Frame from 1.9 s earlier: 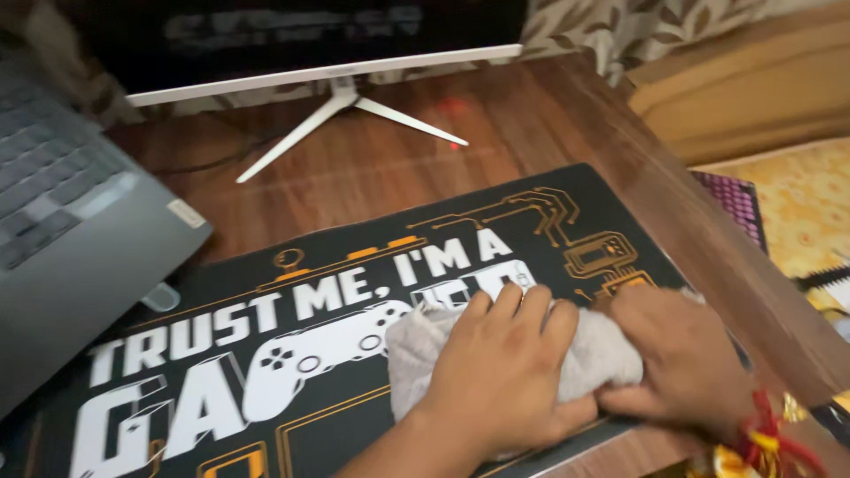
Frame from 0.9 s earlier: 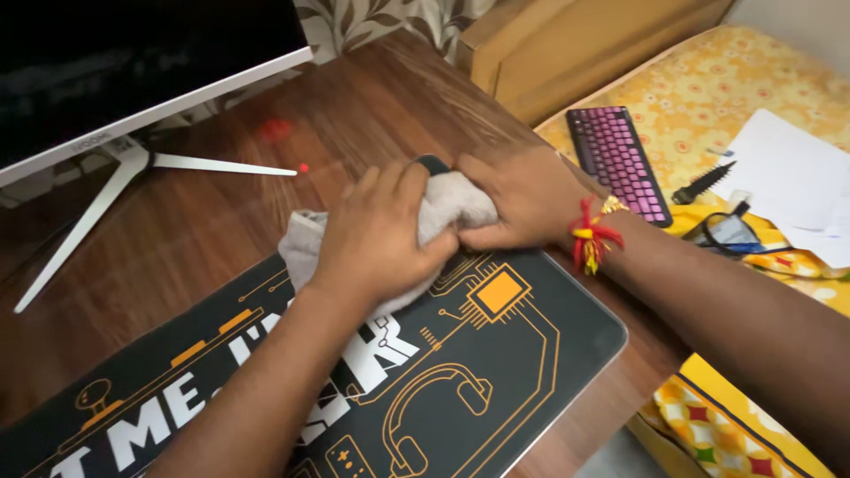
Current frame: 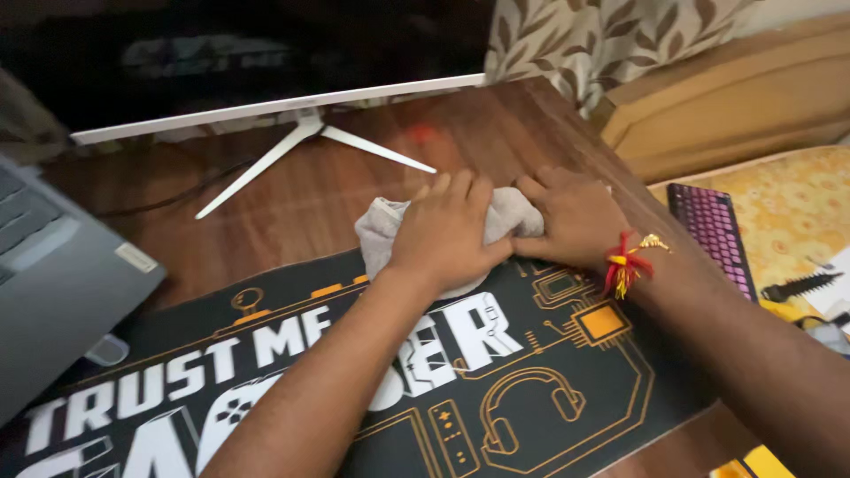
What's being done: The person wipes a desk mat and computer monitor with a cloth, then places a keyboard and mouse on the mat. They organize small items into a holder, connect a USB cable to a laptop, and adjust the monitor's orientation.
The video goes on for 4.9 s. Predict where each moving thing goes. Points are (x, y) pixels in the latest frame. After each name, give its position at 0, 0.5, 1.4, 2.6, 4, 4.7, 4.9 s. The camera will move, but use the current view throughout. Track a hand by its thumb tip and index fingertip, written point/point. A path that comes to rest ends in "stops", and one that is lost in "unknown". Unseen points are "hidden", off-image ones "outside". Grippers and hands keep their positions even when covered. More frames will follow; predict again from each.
grey cloth: (478, 232) (345, 279) outside (292, 371) (345, 257) (444, 433) (474, 437)
left hand: (507, 246)/(486, 195) (363, 298)/(340, 249) outside (320, 395)/(297, 326) (370, 268)/(344, 224) (456, 451)/(449, 398) (473, 436)/(469, 416)
right hand: (510, 247)/(520, 199) (381, 294)/(392, 241) outside/(394, 449) (340, 384)/(361, 317) (384, 270)/(398, 220) (490, 467)/(502, 385) (542, 438)/(539, 400)

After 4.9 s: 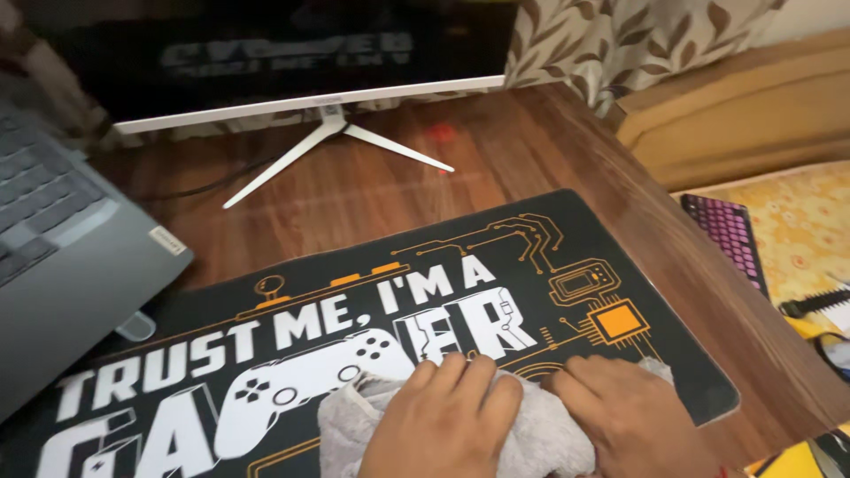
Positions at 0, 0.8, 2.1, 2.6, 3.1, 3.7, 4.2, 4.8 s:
grey cloth: (498, 425) (489, 277) (596, 386) (593, 352) (562, 254) (534, 188) (536, 187) (551, 228)
left hand: (498, 421)/(494, 402) (532, 291)/(502, 245) (634, 436)/(617, 358) (646, 391)/(615, 317) (605, 272)/(583, 225) (557, 190)/(542, 158) (558, 195)/(542, 163) (579, 248)/(568, 201)
right hand: (565, 428)/(561, 391) (532, 297)/(548, 250) (639, 432)/(661, 373) (641, 385)/(657, 334) (598, 282)/(618, 234) (560, 201)/(587, 173) (560, 204)/(586, 178) (577, 253)/(604, 220)

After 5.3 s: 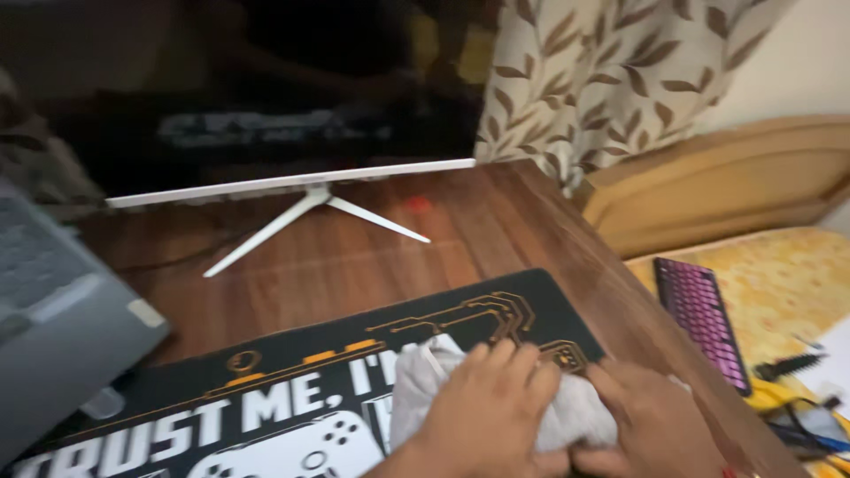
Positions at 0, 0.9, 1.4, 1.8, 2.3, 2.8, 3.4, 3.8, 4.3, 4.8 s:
grey cloth: (531, 401) (357, 316) (341, 240) (338, 231) (341, 260) (449, 278) (528, 244) (526, 215) (526, 207) (553, 256)
left hand: (563, 453)/(539, 388) (370, 327)/(356, 279) (352, 249)/(339, 208) (348, 240)/(334, 202) (355, 264)/(333, 231) (474, 287)/(455, 248) (546, 249)/(529, 215) (545, 219)/(526, 188) (544, 215)/(524, 181) (581, 255)/(553, 246)
right hand: (576, 446)/(581, 385) (381, 331)/(382, 283) (359, 259)/(375, 219) (357, 249)/(372, 212) (357, 274)/(378, 240) (485, 292)/(489, 251) (547, 258)/(563, 226) (543, 227)/(558, 196) (545, 221)/(550, 181) (586, 262)/(580, 237)

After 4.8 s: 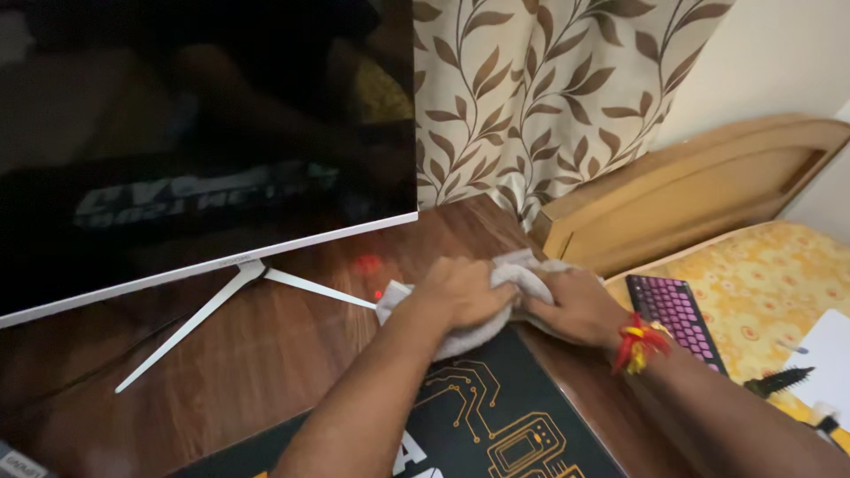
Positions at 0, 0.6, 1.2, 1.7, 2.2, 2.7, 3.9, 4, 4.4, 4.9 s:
grey cloth: (489, 299) (519, 379) outside outside outside outside (504, 355) (497, 343) (483, 312) (462, 357)
left hand: (516, 296)/(490, 285) (542, 423)/(520, 348) outside/(373, 457) outside outside outside (522, 384)/(505, 327) (517, 365)/(499, 315) (493, 331)/(479, 290) (463, 400)/(465, 326)
right hand: (522, 302)/(515, 274) (556, 415)/(556, 336) outside/(420, 428) outside outside outside (532, 384)/(532, 316) (522, 368)/(523, 304) (506, 335)/(512, 280) (500, 395)/(513, 322)

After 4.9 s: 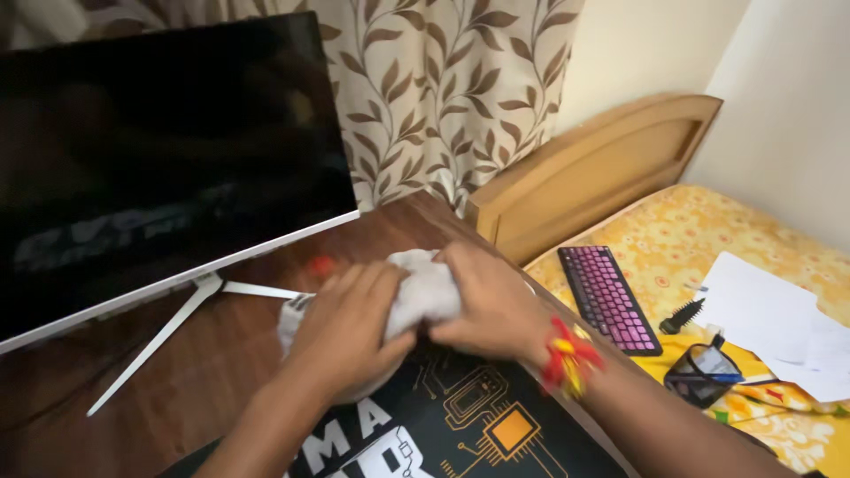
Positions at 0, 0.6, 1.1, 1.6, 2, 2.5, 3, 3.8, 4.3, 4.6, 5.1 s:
grey cloth: (398, 303) outside outside outside outside (342, 436) (283, 437) (439, 248) (373, 245) stops
left hand: (405, 339)/(398, 277) outside outside outside outside outside outside/(198, 456) (319, 404)/(327, 397) (409, 322)/(386, 285) (540, 232)/(521, 207) (612, 239)/(598, 241)
right hand: (434, 327)/(437, 267) outside/(364, 422) (221, 462)/(227, 413) outside/(326, 432) outside/(278, 445) (360, 411)/(374, 376) (345, 477)/(411, 368) (448, 240)/(439, 233) (429, 253)/(462, 219) (528, 247)/(547, 214) (616, 255)/(614, 255)

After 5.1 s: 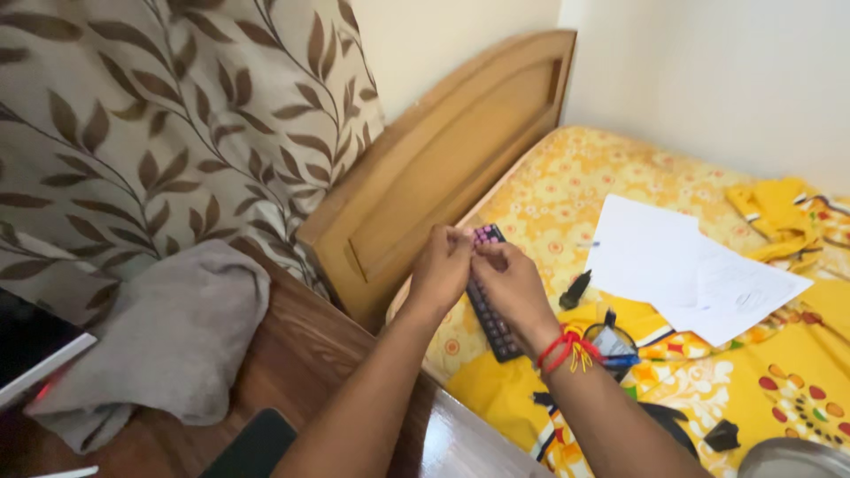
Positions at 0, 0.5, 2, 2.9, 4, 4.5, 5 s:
pink and black keyboard: (494, 295) (497, 272) outside outside outside outside outside
left hand: (469, 231)/(460, 232) (487, 249)/(473, 258) outside outside outside outside outside
right hand: (474, 252)/(477, 247) (479, 324)/(535, 271) outside/(175, 363) outside outside outside outside

